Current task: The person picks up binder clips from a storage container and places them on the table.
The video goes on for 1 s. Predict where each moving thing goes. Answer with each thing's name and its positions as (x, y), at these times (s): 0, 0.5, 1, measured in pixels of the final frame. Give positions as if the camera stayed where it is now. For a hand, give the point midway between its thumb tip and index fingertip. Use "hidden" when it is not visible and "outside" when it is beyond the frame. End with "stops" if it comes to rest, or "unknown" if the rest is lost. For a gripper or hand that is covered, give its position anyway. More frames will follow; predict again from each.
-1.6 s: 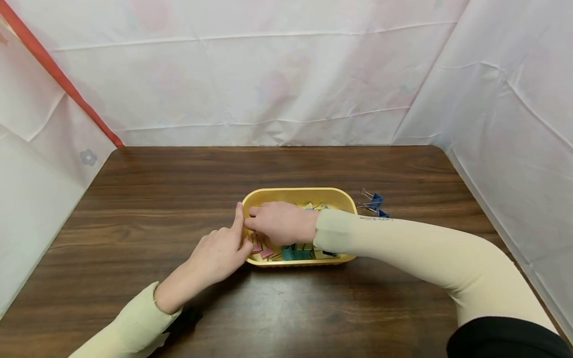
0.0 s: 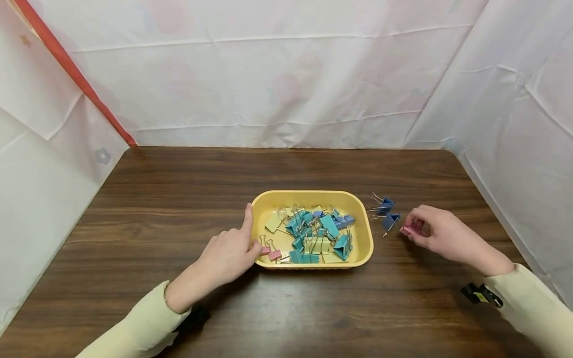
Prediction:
right hand: (402, 234) (397, 225) (338, 207)

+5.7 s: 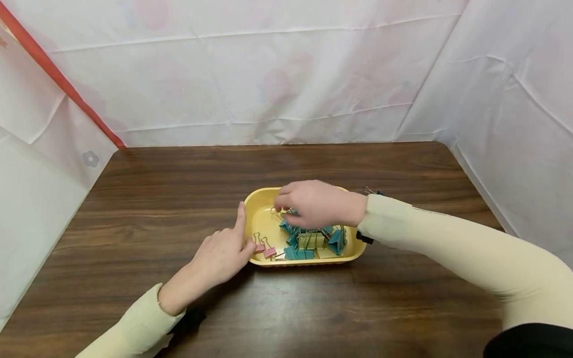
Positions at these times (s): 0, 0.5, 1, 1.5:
right hand: (273, 216) (256, 254) (256, 249) (259, 242)

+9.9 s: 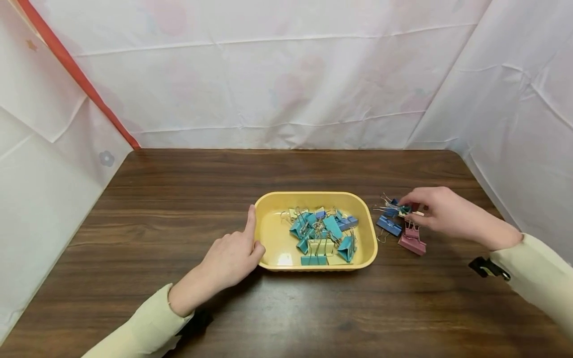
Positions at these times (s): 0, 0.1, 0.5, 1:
small teal binder clip: (404, 210) (406, 213) (396, 221) hidden
right hand: (397, 214) (397, 218) (394, 217) (327, 213)

